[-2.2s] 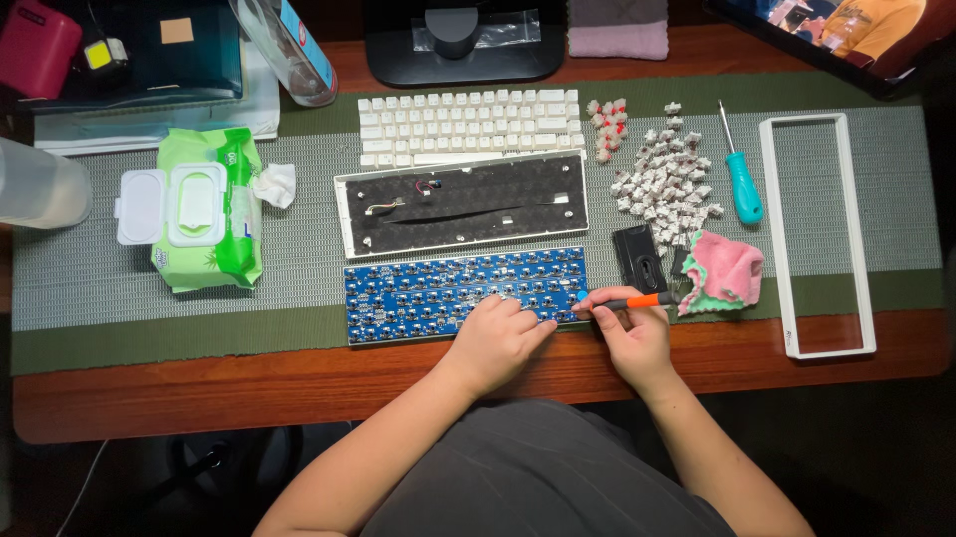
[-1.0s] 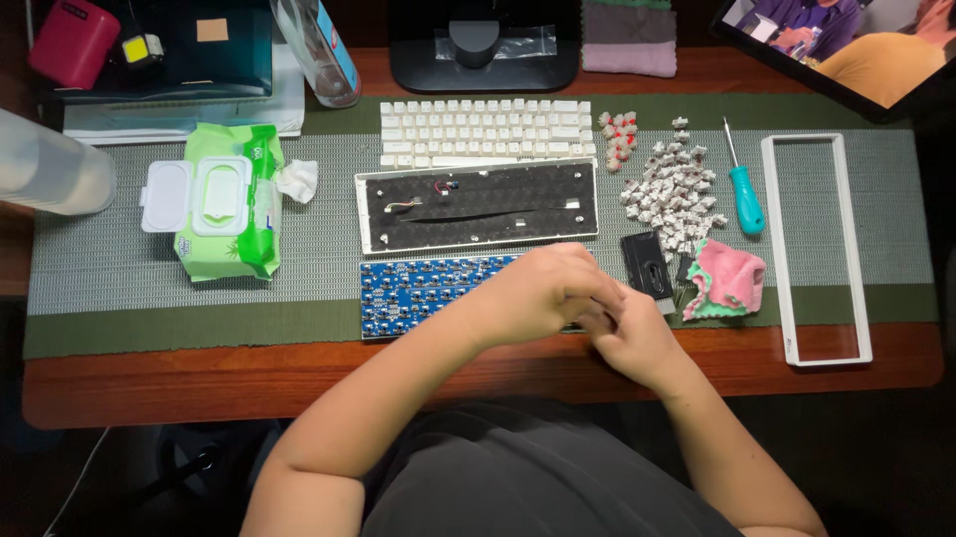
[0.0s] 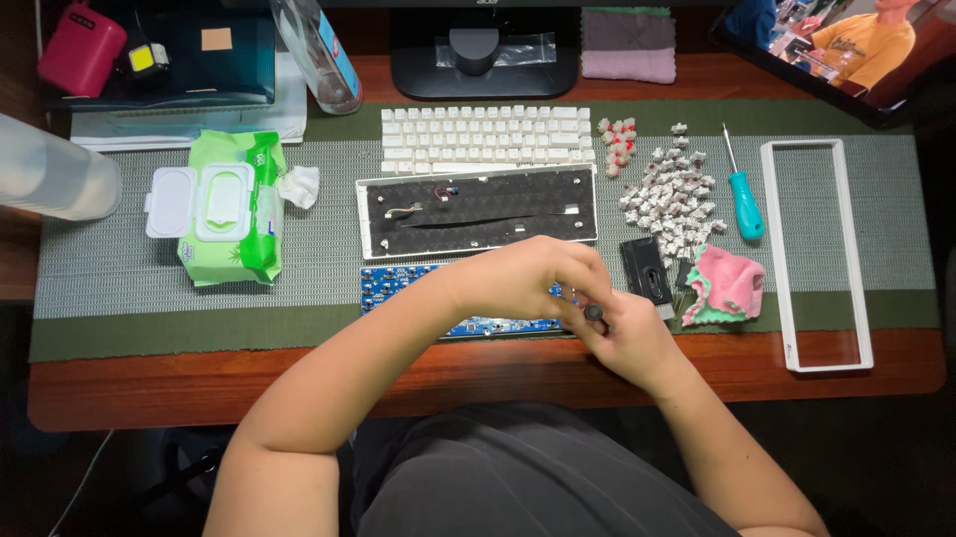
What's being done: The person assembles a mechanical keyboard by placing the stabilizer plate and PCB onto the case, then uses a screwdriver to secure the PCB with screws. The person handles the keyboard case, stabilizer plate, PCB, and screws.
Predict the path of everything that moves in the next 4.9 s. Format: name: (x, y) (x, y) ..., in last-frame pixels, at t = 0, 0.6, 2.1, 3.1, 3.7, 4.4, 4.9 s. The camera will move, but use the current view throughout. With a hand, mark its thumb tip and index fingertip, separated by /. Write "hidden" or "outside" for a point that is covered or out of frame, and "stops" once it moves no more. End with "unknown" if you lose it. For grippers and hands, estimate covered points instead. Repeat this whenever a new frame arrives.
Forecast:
blue keyboard PCB with white plate: (475, 300) (475, 300) (472, 299) (468, 300) (465, 300) (494, 291) (485, 248)
orange and black screwdriver: (592, 315) (599, 321) (586, 319) (658, 278) (608, 272) (599, 275) (589, 278)
left hand: (579, 328)/(611, 315) (586, 344)/(608, 323) (531, 336)/(526, 286) (523, 338)/(550, 315) (521, 344)/(537, 257) (529, 333)/(532, 213) (453, 200)/(451, 155)
right hand: (567, 324)/(575, 304) (564, 326)/(581, 310) (570, 327)/(569, 315) (629, 281)/(632, 274) (588, 278)/(619, 294) (593, 289)/(613, 295) (536, 339)/(526, 247)

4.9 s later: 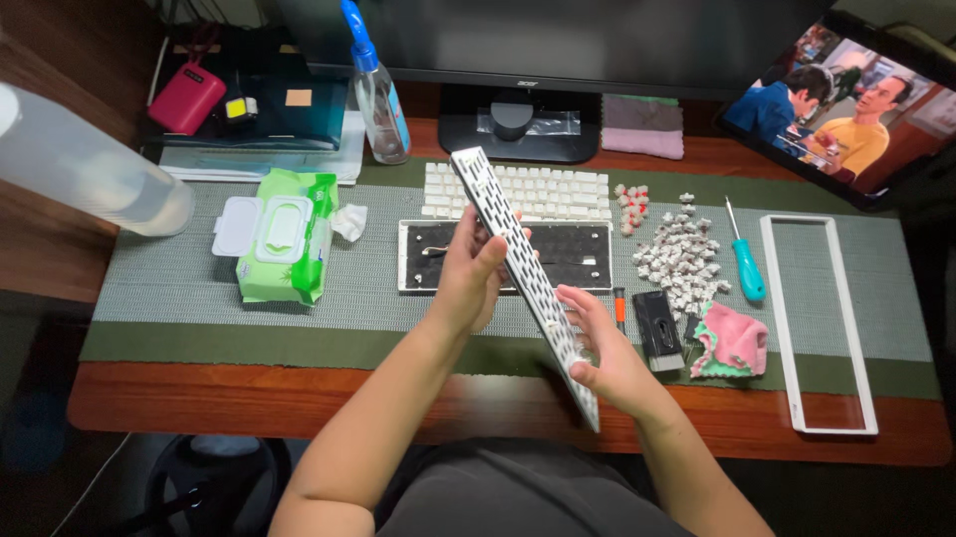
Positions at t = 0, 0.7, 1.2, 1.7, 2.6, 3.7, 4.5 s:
blue keyboard PCB with white plate: (526, 283) (504, 288) (481, 279) (480, 278) (483, 280) (486, 282) (483, 334)
left hand: (503, 238)/(502, 200) (461, 313)/(477, 286) (432, 307)/(443, 282) (454, 323)/(459, 294) (470, 308)/(462, 289) (486, 307)/(484, 292) (481, 346)/(497, 346)
right hand: (568, 369)/(561, 287) (549, 335)/(545, 269) (600, 287)/(605, 248) (596, 283)/(595, 248) (595, 297)/(603, 258) (598, 303)/(607, 265) (542, 320)/(538, 307)

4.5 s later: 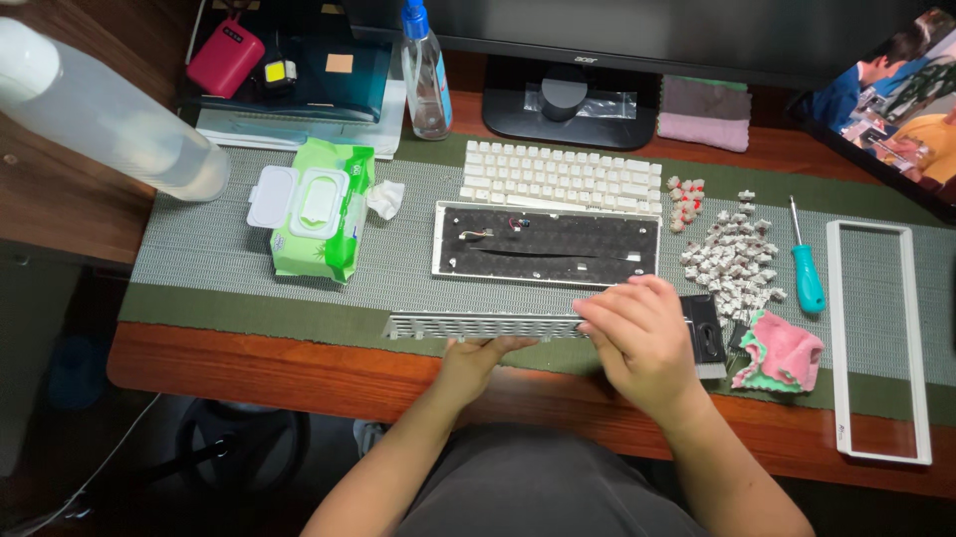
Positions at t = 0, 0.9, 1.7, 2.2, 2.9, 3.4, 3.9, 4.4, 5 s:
blue keyboard PCB with white plate: (515, 325) (523, 305) (510, 266) (529, 234) (619, 259) (596, 271) (594, 267) (608, 273) (631, 283)
left hand: (510, 336)/(526, 337) (515, 336)/(525, 323) (503, 300)/(507, 267) (541, 305)/(551, 275) (577, 358)/(568, 289) (521, 318)/(541, 279) (522, 315)/(540, 273) (526, 304)/(541, 271) (546, 346)/(567, 308)
right hand: (584, 319)/(582, 305) (586, 294)/(577, 285) (587, 294)/(576, 272) (567, 344)/(591, 272) (633, 282)/(604, 253) (567, 314)/(560, 268) (566, 309)/(556, 271) (574, 317)/(571, 273) (613, 340)/(626, 228)

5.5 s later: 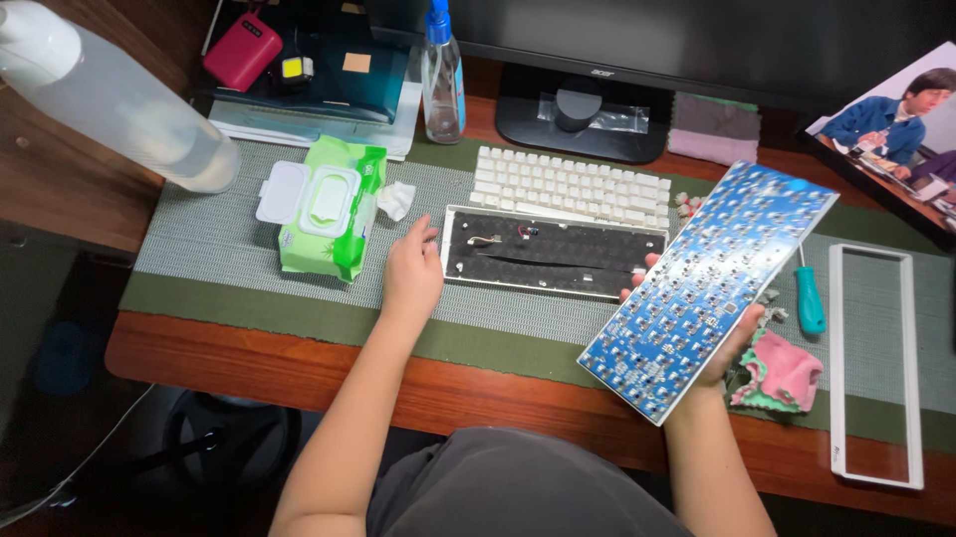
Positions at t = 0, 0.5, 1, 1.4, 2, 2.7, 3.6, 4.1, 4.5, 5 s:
blue keyboard PCB with white plate: (708, 291) (679, 288) (669, 277) (591, 251) (563, 233) (558, 232) (569, 233) stops
white keyboard case with black foam: (553, 254) (559, 258) (534, 274) (539, 300) (550, 299) stops
red and black connector cable: (526, 231) (526, 231) (526, 231) (526, 231) (526, 231) (526, 231) (526, 231) (526, 231) (494, 229) hidden
left hand: (435, 244)/(427, 213) (443, 235)/(446, 216) (417, 245)/(425, 224) (427, 270)/(434, 252) (433, 238)/(432, 216) (446, 193)/(466, 195) stops
right hand: (768, 315)/(687, 246) (739, 305)/(653, 252) (737, 281)/(632, 251) (617, 264)/(584, 256) (586, 228)/(562, 229) (580, 228)/(559, 231) (531, 297)/(538, 290) (520, 290)/(535, 290) (532, 273)/(539, 275) (539, 271)/(534, 264)

